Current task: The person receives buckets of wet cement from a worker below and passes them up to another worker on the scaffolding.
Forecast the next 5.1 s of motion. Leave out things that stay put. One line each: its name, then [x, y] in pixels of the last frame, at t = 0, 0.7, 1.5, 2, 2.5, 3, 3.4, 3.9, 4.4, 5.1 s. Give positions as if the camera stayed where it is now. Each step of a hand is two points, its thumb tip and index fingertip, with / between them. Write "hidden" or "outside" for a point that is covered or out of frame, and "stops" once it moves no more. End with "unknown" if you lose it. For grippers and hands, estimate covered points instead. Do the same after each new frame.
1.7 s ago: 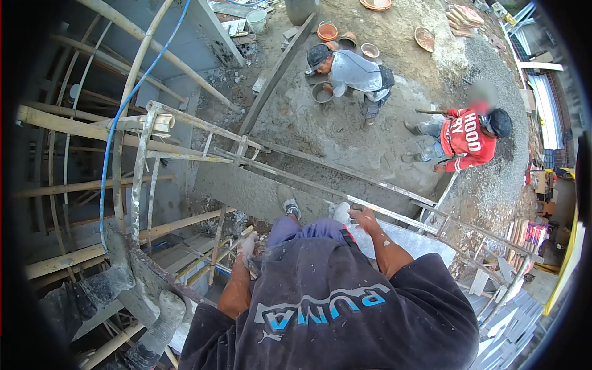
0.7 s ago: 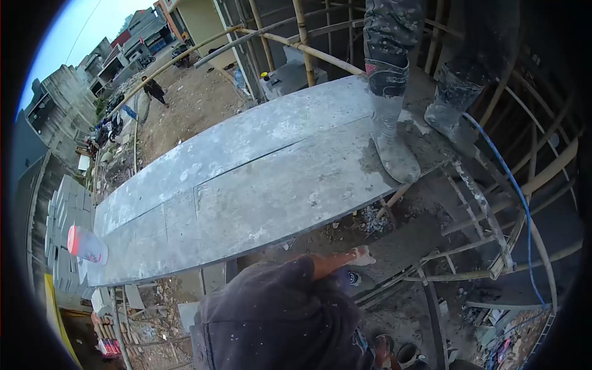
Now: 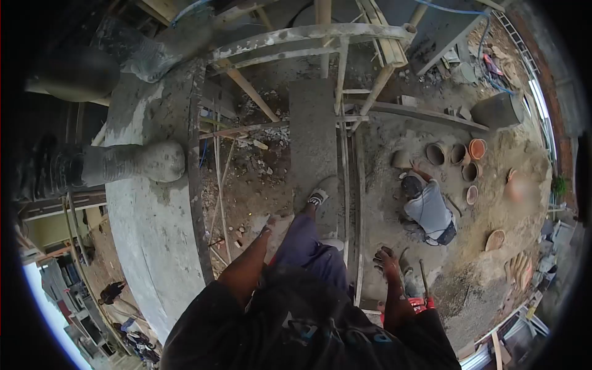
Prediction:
cement-coated bucket with wire handle: [401, 160] [401, 160] [401, 160] [401, 160] [403, 223] [388, 256] [410, 356] hidden hidden hidden
left hand: [294, 220]/[291, 216] [351, 184]/[347, 182] [374, 203]/[372, 194] [406, 224]/[408, 213] [399, 234]/[395, 231] [379, 260]/[373, 257] [393, 365]/[380, 364] unknown
right hand: [380, 251]/[381, 249] [350, 248]/[346, 251] [325, 259]/[320, 258] [323, 264]/[318, 262] [319, 268]/[316, 266] [334, 275]/[331, 272] [363, 289]/[354, 262] [347, 332]/[312, 267] [339, 246]/[330, 198] [354, 314]/[351, 314]

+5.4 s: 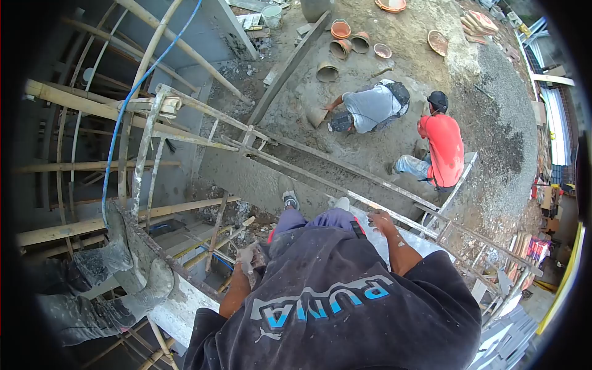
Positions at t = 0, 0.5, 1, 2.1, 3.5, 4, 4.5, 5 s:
cement-coated bucket with wire handle: [316, 117] [316, 117] [316, 117] [321, 126] [85, 213] hidden hidden hidden
left hand: [254, 243]/[257, 248] [249, 222]/[250, 225] [260, 212]/[260, 216] [344, 137]/[339, 137] unknown
right hand: [368, 215]/[370, 216] [354, 191]/[357, 194] [345, 214]/[348, 215] [318, 236]/[315, 238] [341, 174]/[343, 177] [357, 189]/[356, 194] [380, 211]/[379, 214] [349, 202]/[351, 206]

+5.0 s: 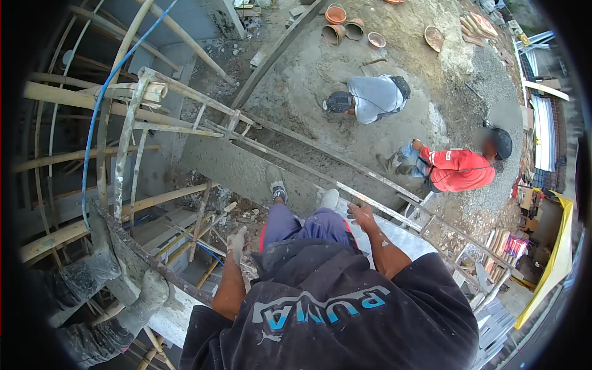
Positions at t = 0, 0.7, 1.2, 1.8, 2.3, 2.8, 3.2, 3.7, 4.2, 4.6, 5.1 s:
cement-coated bucket with wire handle: [319, 63] [319, 63] [319, 63] [326, 124] [312, 148] [292, 162] [210, 193] [32, 221] hidden hidden hidden
left hand: [244, 228]/[247, 233] [278, 171]/[277, 173] [297, 152]/[293, 151] [344, 127]/[338, 126] [324, 157]/[322, 159] [289, 169]/[291, 175] [151, 249]/[154, 268] unknown
right hand: [349, 204]/[350, 206] [311, 216]/[311, 221] [312, 224]/[309, 228] [319, 227]/[316, 231] [322, 224]/[320, 228] [333, 213]/[331, 217] [352, 188]/[351, 190] [335, 178]/[336, 179] [343, 175]/[344, 177] [343, 168]/[344, 168] [369, 211]/[369, 214]

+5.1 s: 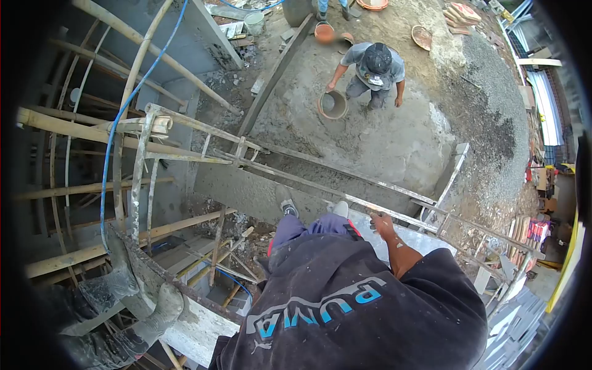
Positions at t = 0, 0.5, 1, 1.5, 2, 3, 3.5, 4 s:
left hand: [268, 270]/[272, 276] [237, 215]/[239, 216] [256, 244]/[259, 250] [263, 219]/[265, 222] [261, 235]/[262, 240] [264, 229]/[264, 231] [265, 218]/[264, 218] [261, 227]/[261, 229]
right hand: [371, 214]/[371, 217] [357, 201]/[357, 203] [377, 234]/[377, 237] [371, 211]/[370, 212] [374, 221]/[374, 223] [372, 221]/[371, 223] [370, 214]/[368, 217] [368, 217]/[367, 220]

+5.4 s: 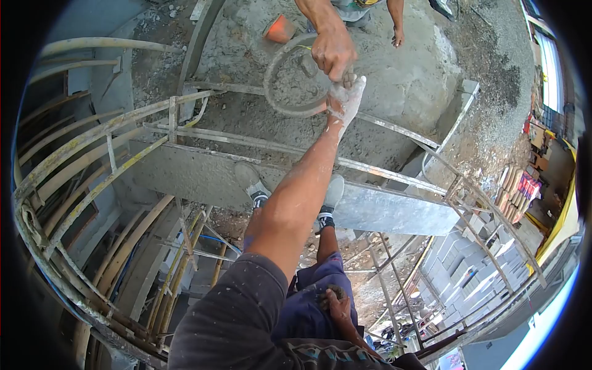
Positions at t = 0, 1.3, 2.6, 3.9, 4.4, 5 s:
right hand: [329, 291]/[327, 290] [337, 299]/[347, 278] [406, 258]/[402, 254] [401, 282]/[396, 276] [395, 279]/[391, 271] [324, 302]/[331, 299]

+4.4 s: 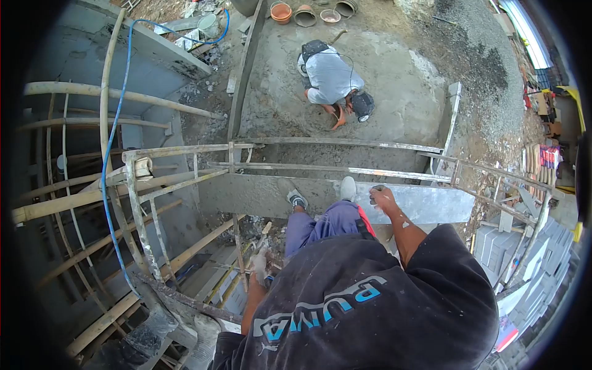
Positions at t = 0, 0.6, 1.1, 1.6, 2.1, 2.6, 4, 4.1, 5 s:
orange bucket with cement-coated rim: [337, 116] [337, 116] [337, 116] [337, 116] [313, 131] [309, 177] hidden hidden hidden
left hand: [265, 247]/[268, 250] [289, 189]/[290, 191] [325, 168]/[323, 168] [325, 137]/[317, 137] [319, 119]/[320, 125] [298, 168]/[301, 175] unknown
right hand: [370, 191]/[371, 192] [331, 215]/[338, 220] [336, 226]/[340, 231] [343, 229]/[345, 234] [346, 230]/[347, 234] [344, 218]/[348, 222] unknown

